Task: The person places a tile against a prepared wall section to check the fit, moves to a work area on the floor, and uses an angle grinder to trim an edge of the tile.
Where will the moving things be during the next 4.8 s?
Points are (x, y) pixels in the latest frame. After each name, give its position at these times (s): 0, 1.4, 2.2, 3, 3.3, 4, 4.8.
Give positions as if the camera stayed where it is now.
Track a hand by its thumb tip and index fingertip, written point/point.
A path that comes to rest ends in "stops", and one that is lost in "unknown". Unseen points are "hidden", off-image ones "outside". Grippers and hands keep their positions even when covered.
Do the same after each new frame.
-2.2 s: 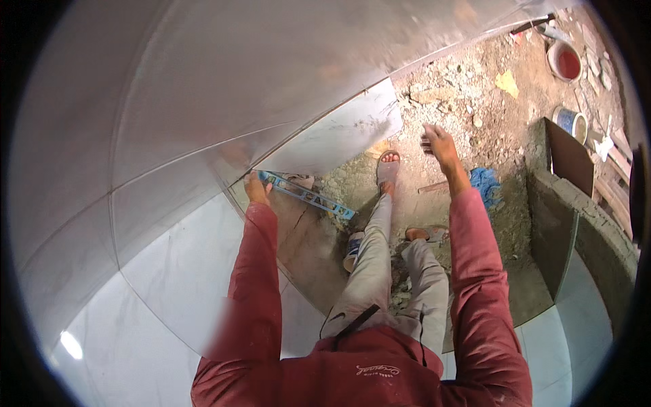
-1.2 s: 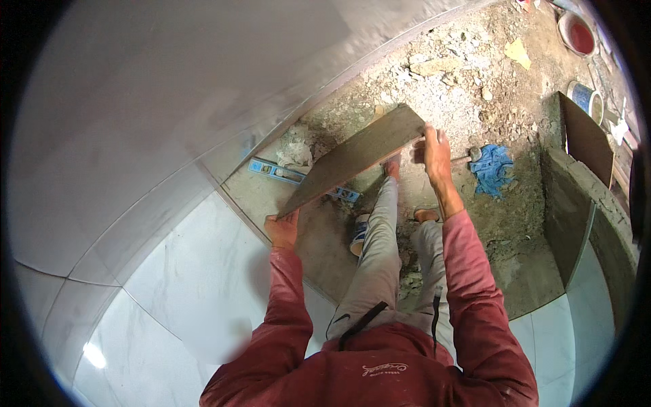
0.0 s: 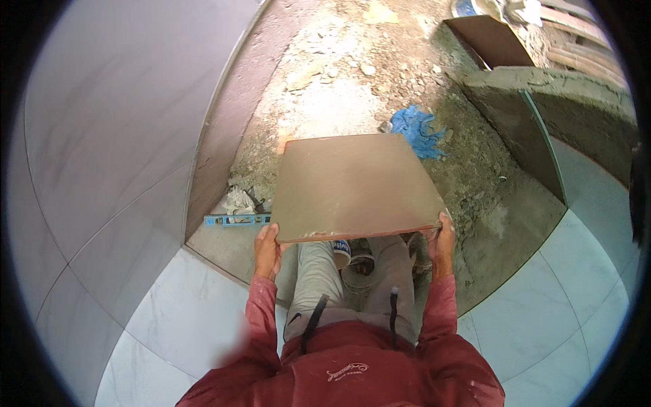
large white marble-pattern tile: (354, 185) (395, 172) (414, 147) (553, 317) (532, 324) hidden hidden
left hand: (274, 225)/(281, 223) (320, 165)/(323, 158) (317, 142)/(307, 141) (539, 328)/(521, 293) (536, 323)/(526, 287) unknown
right hand: (444, 213)/(436, 205) (467, 183)/(458, 169) (467, 159)/(466, 158) (568, 323)/(552, 316) (548, 332)/(543, 314) unknown

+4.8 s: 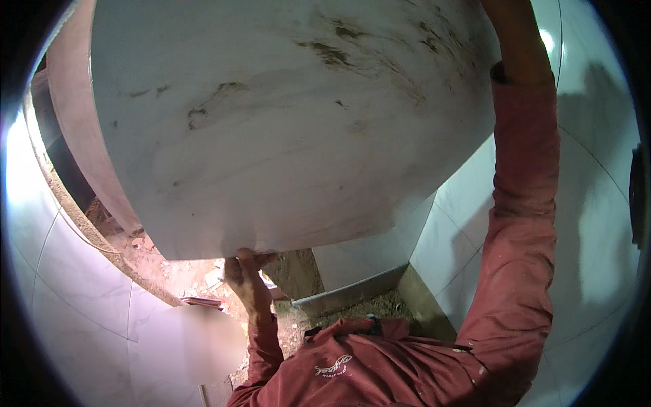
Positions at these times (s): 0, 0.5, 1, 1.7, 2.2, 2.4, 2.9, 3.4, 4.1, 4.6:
large white marble-pattern tile: (295, 107) (297, 57) (298, 32) (220, 96) (210, 78) (228, 76) (280, 71) (309, 91) (262, 88) (234, 99)
left hand: (240, 250)/(245, 239) (290, 199)/(272, 191) (229, 217)/(114, 219) (191, 298)/(188, 278) (216, 285)/(214, 255) (217, 272)/(224, 234) (224, 244)/(226, 219) (234, 237)/(243, 208) (224, 256)/(232, 223) (213, 255)/(222, 223)

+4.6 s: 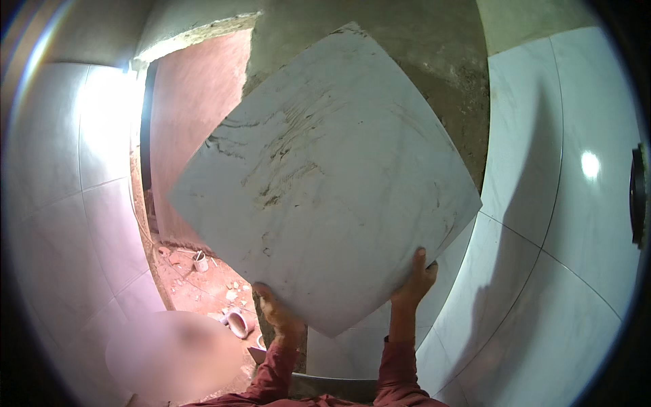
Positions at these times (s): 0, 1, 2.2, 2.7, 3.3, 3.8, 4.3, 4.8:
large white marble-pattern tile: (328, 183) (357, 146) (391, 139) (400, 141) (398, 145) (393, 148) (394, 145) (401, 137)
left hand: (256, 287)/(273, 270) (241, 133)/(237, 145) (301, 86)/(295, 100) (302, 93)/(301, 105) (296, 94)/(295, 94) (307, 96)/(302, 97) (316, 95)/(315, 108) (310, 90)/(302, 104)
right hand: (425, 250)/(423, 252) (470, 192)/(471, 193) unknown

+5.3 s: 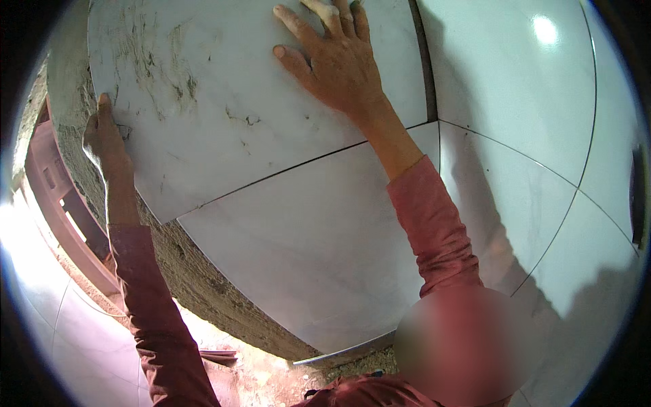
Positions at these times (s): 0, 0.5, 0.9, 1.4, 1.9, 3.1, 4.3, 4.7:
large white marble-pattern tile: (249, 66) (255, 68) (255, 70) (257, 74) (256, 68) (263, 71) (251, 61) (251, 64)
left hand: (104, 93)/(116, 109) (106, 83)/(108, 96) (104, 85)/(103, 98) (111, 85)/(110, 103) (106, 72)/(107, 91) (103, 77)/(109, 88) (130, 74)/(128, 75) (133, 67)/(131, 88)
right hand: (280, 50)/(287, 5) (283, 39)/outside (282, 39)/outside (289, 64)/(288, 17) (299, 171)/(281, 118) (300, 163)/(310, 119) (323, 152)/(328, 116) (321, 154)/(328, 117)

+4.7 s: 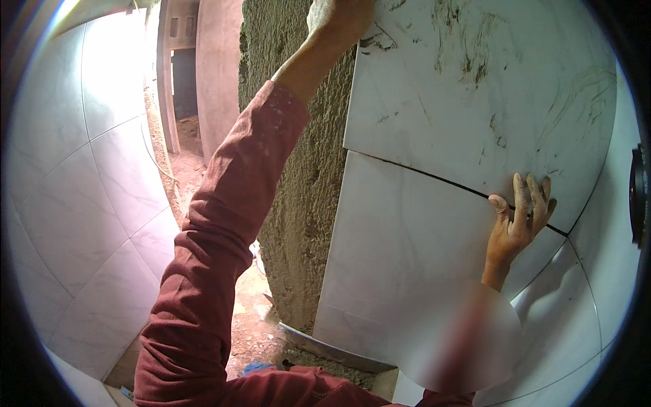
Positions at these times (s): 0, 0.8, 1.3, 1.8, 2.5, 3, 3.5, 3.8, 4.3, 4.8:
large white marble-pattern tile: (500, 86) (489, 73) (496, 86) (499, 95) (500, 78) (491, 81) (503, 103) (493, 72) (470, 59) (471, 69)
left hand: outside/(360, 2) outside/(329, 13) outside/(335, 12) outside/(360, 17) outside/(386, 6) outside/(383, 7) outside/(356, 17) outside/(331, 13) outside/(325, 16) outside/(320, 13)
right hand: (492, 198)/(517, 176) (466, 190)/(492, 170) (474, 194)/(496, 176) (489, 193)/(512, 180) (469, 191)/(493, 167) (391, 166)/(412, 132) (376, 166)/(405, 129) (366, 164)/(393, 131) (476, 165)/(494, 149) (453, 328)/(464, 316)

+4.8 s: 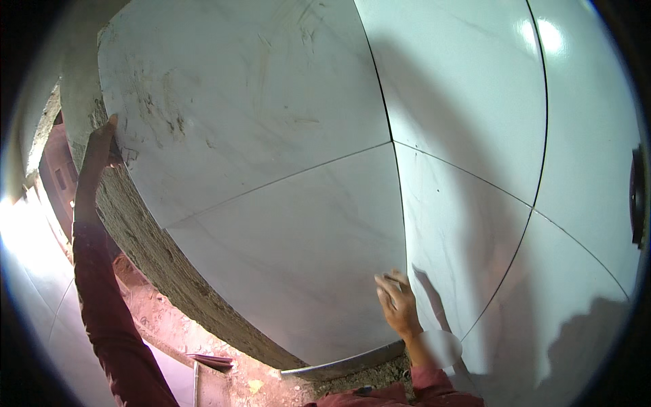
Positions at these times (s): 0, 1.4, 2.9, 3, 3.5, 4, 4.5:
large white marble-pattern tile: (239, 86) (232, 96) (241, 114) (245, 115) (237, 103) (248, 110) (258, 110)
left hand: (113, 115)/(118, 138) (117, 116)/(118, 137) (117, 117)/(118, 139) (113, 114)/(117, 135) (115, 110)/(121, 133) (120, 112)/(122, 139) (139, 112)/(131, 130)
right hand: (376, 293)/(376, 278) (402, 353)/(403, 343) (405, 353)/(408, 340) (405, 354)/(407, 341) (403, 352)/(405, 339) (407, 349)/(408, 336) (412, 347)/(414, 335)

